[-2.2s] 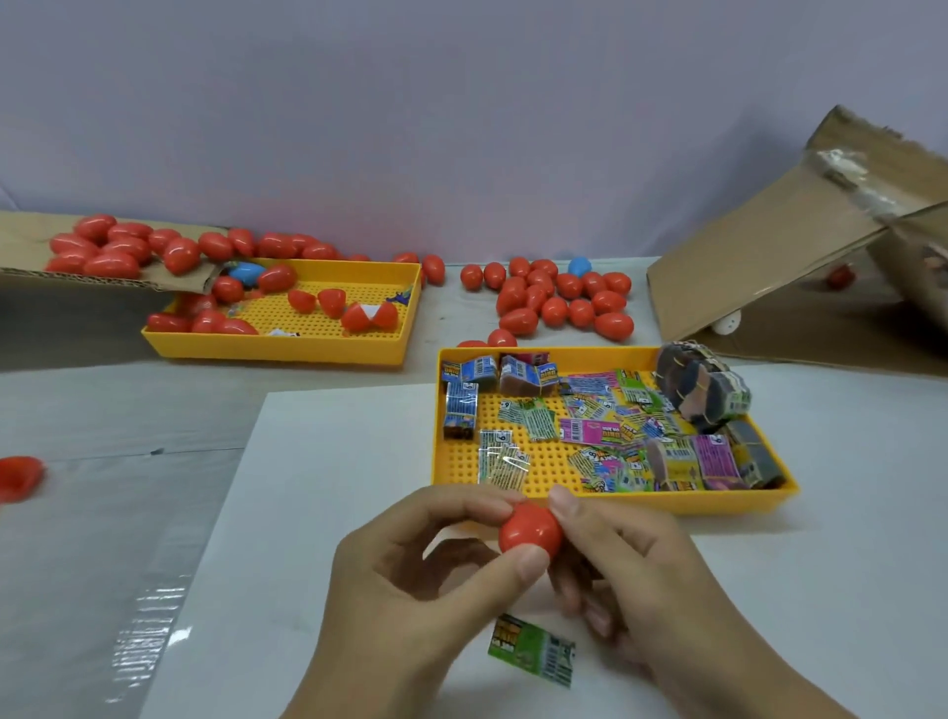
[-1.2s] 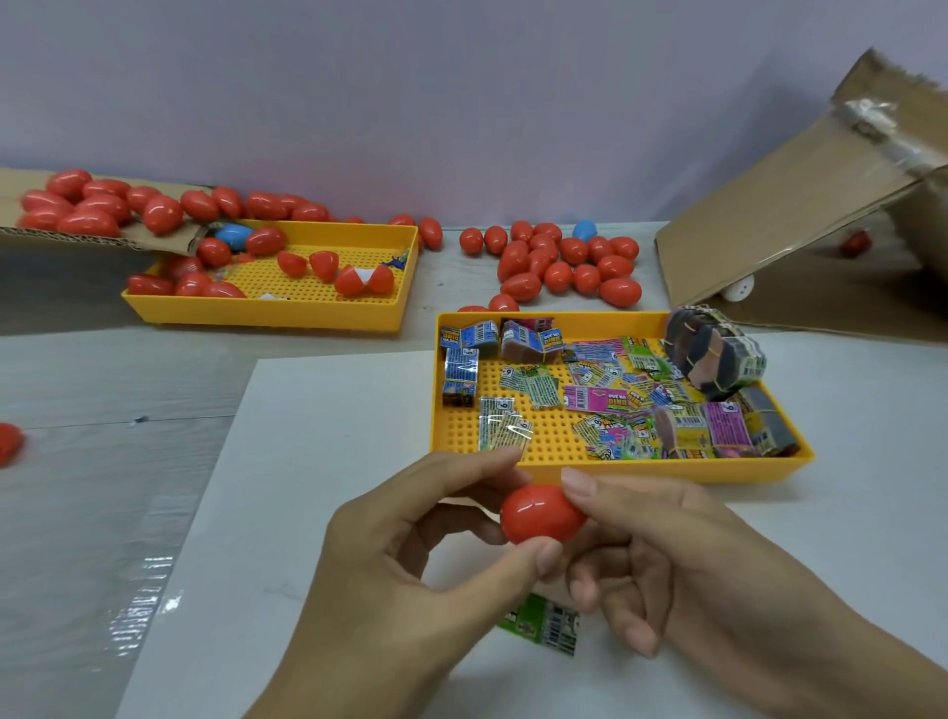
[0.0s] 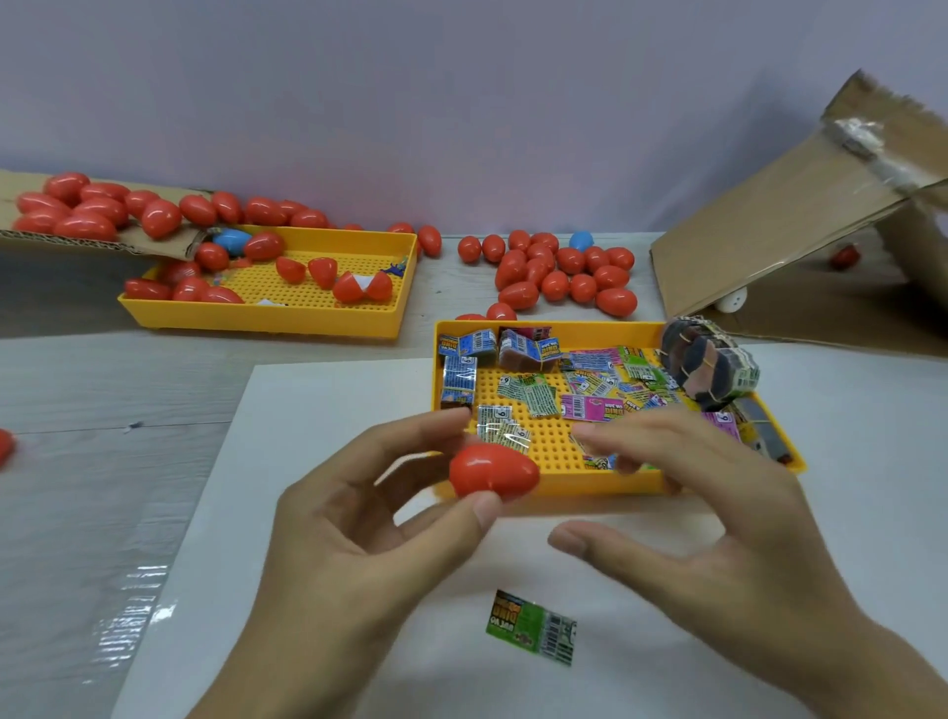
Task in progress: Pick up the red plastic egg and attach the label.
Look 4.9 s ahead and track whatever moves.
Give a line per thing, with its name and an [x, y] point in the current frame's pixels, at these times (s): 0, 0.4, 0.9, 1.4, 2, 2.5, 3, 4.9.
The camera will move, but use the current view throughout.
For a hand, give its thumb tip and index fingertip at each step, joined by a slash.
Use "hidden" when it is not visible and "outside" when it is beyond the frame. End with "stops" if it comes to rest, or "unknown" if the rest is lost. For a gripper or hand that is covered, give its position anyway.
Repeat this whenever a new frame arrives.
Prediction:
red plastic egg: [493, 471] [468, 459] [461, 469] [463, 476] [477, 502] [486, 509] [477, 509] [477, 494]
pink sleeve label: hidden hidden [620, 437] [620, 427] [557, 545] [555, 536] [537, 547] [551, 545]
left hand: [496, 528]/[478, 420] [487, 509]/[465, 425] [474, 510]/[466, 443] [472, 499]/[477, 443] [533, 524]/[559, 508] [561, 556]/[565, 539] [544, 551]/[550, 542] [536, 540]/[545, 528]
right hand: [561, 533]/[562, 433] [573, 486]/[573, 464] [578, 499]/[586, 455] [614, 433]/[627, 423] [574, 555]/[584, 408] [546, 511]/[562, 421] [538, 569]/[537, 526] [593, 559]/[549, 585]

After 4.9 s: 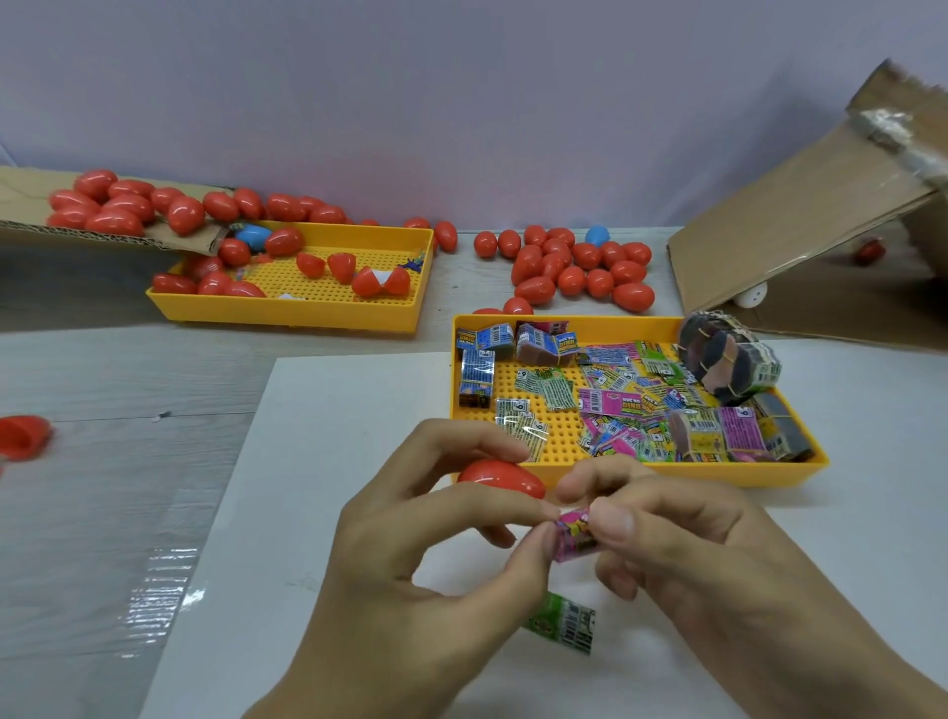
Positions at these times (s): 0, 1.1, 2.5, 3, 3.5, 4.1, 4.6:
red plastic egg: [501, 482] [538, 510] [565, 522] [572, 527] [583, 532] [554, 507] [559, 514]
pink sleeve label: [575, 532] [590, 506] [611, 538] [605, 548] [609, 549] [570, 507] [573, 514]
left hand: [559, 528]/[568, 516] [567, 538]/[572, 435] unknown
right hand: [620, 543]/[570, 572] [623, 530]/[581, 517] [608, 538]/[621, 530] [608, 536]/[629, 534] [586, 511]/[632, 535] [579, 522]/[556, 498] [592, 527]/[571, 488]

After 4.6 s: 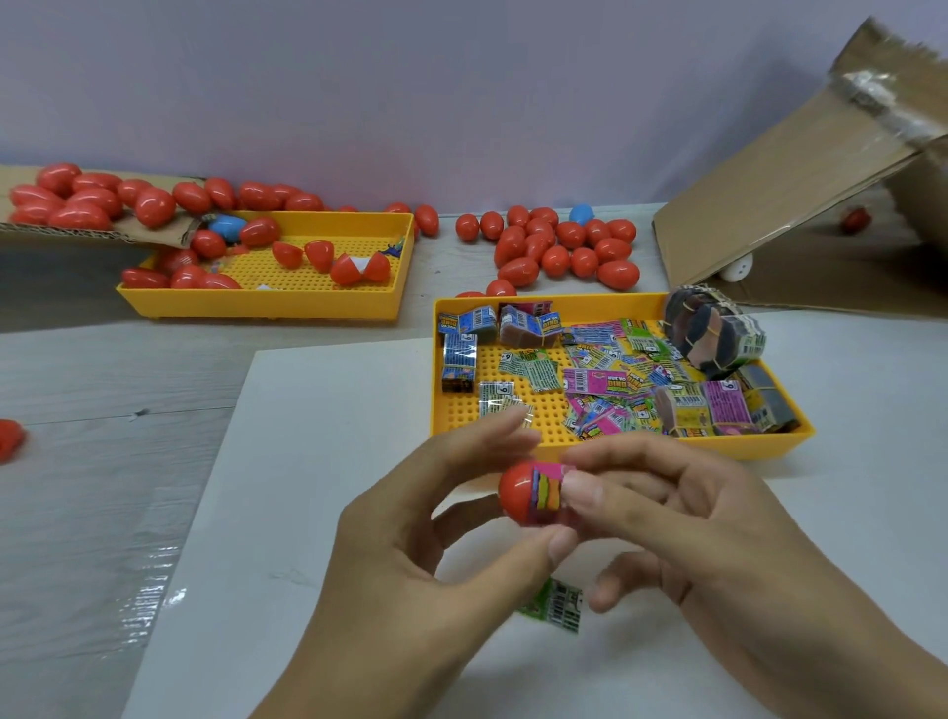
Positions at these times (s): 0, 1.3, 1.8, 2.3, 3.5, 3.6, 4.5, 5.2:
red plastic egg: [538, 494] [623, 357] outside hidden hidden hidden hidden hidden
pink sleeve label: [552, 494] [634, 358] outside hidden hidden hidden hidden hidden
red plastic egg: [427, 221] [427, 221] [427, 221] [427, 221] [450, 183] [475, 178] [504, 467] [526, 455]
left hand: [566, 547]/[545, 423] [519, 512]/[476, 429] unknown
right hand: [570, 506]/[551, 468] [631, 397]/[643, 337] outside [527, 440]/[501, 470] unknown

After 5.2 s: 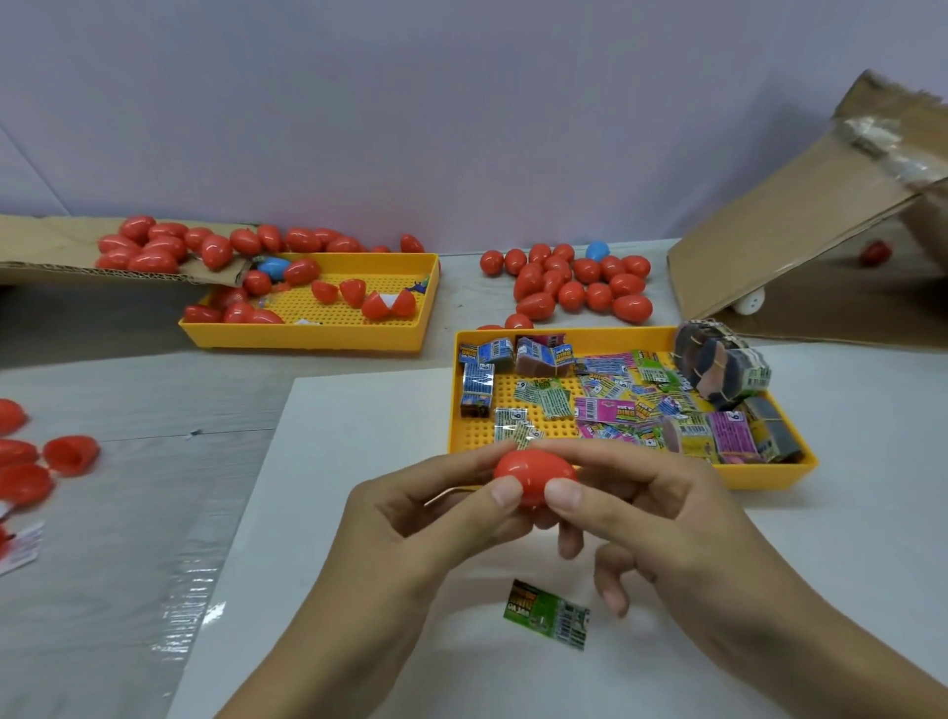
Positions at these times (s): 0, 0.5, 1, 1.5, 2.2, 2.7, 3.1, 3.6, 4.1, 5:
red plastic egg: [535, 477] [446, 407] [451, 452] [473, 517] [457, 523] [446, 517] [483, 550] [470, 540] [457, 530] [440, 510]
yellow sleeve label: [523, 433] [523, 433] [576, 418] [542, 469] [549, 492] [534, 505] [562, 510] [555, 509] [543, 550] [508, 543]
left hand: [522, 508]/[526, 439] [424, 417]/[433, 384] [457, 474]/[439, 457] [541, 504]/[548, 517] [544, 519]/[532, 489] [530, 520]/[529, 513] [582, 589]/[557, 568] [560, 534]/[558, 564] [536, 510]/[528, 570] [490, 516]/[506, 532]
right hand: [554, 502]/[526, 449] [522, 491]/[535, 419] [555, 434]/[558, 438] [551, 479]/[605, 543] [555, 510]/[551, 510] [547, 537]/[560, 525] [569, 498]/[547, 497] [548, 493]/[543, 485] [572, 557]/[514, 493] [523, 591]/[522, 557]

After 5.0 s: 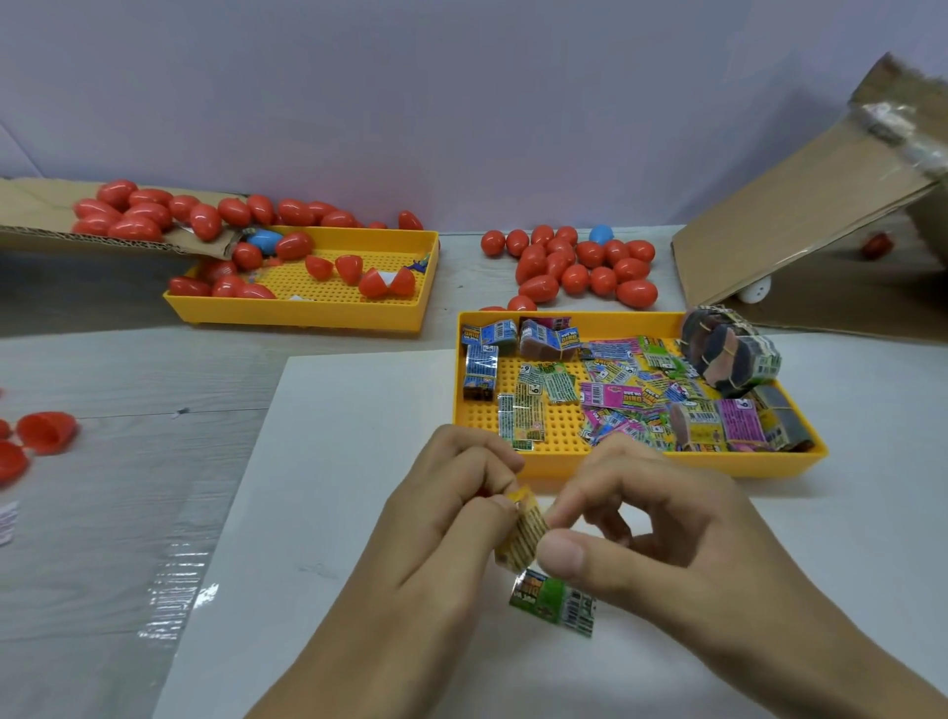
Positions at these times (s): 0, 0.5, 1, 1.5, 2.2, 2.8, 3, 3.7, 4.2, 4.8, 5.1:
red plastic egg: [451, 494] [441, 482] [475, 511] [497, 486] [523, 485] [527, 487] [523, 482] [530, 496] [528, 498] stops
yellow sleeve label: [521, 529] [562, 509] [567, 501] [569, 458] [568, 464] [576, 482] [592, 484] [579, 483] [569, 481] [568, 481] [574, 489]
left hand: [502, 502]/[517, 517] [494, 467]/[511, 461] [584, 530]/[564, 528] [572, 504]/[524, 430] [569, 519]/[556, 450] [578, 523]/[551, 453] [556, 515]/[543, 444] [586, 530]/[559, 460] [587, 536]/[559, 472] [576, 525]/[560, 470] [579, 531]/[563, 477]
right hand: [546, 581]/[537, 544] [587, 520]/[590, 544] [587, 509]/[585, 539] [572, 503]/[556, 497] [565, 490]/[562, 494] [574, 461]/[599, 535] [568, 464]/[608, 521] [586, 464]/[612, 541] [584, 464]/[604, 539] [573, 474]/[600, 539] [580, 473]/[597, 537]

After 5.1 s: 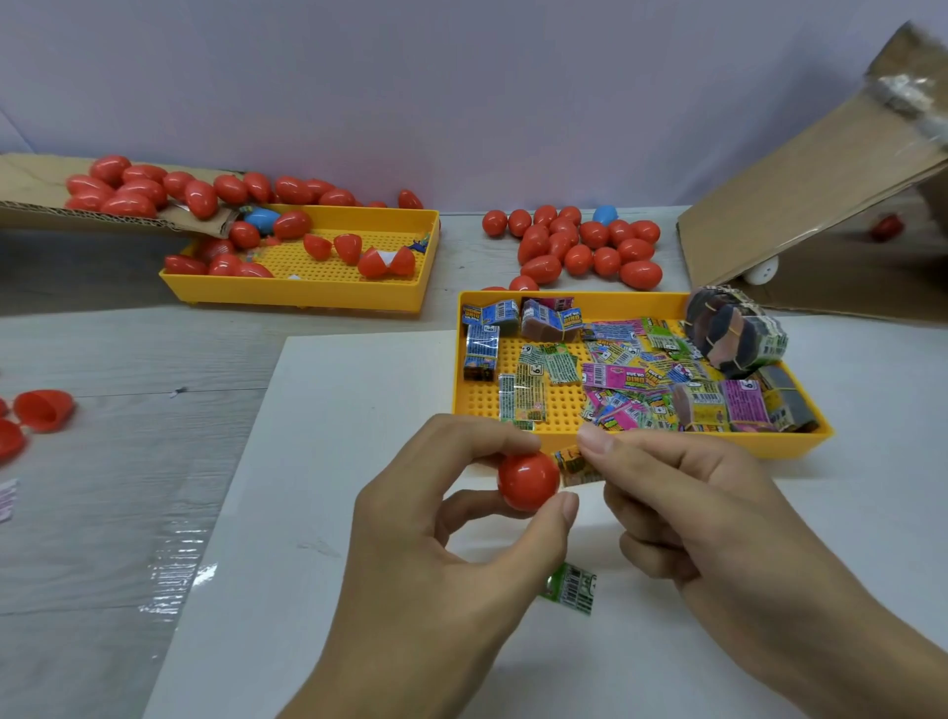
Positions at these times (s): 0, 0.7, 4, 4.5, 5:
red plastic egg: [529, 480] [514, 492] [581, 473] [568, 485] [567, 453]
yellow sleeve label: [576, 465] [557, 478] [606, 491] [599, 504] [591, 451]
left hand: [580, 507]/[565, 453] [572, 496]/[542, 458] unknown
right hand: [582, 450]/[599, 513] [563, 454]/[581, 524] [574, 449]/[538, 449] [570, 473]/[556, 478] [559, 476]/[565, 427]

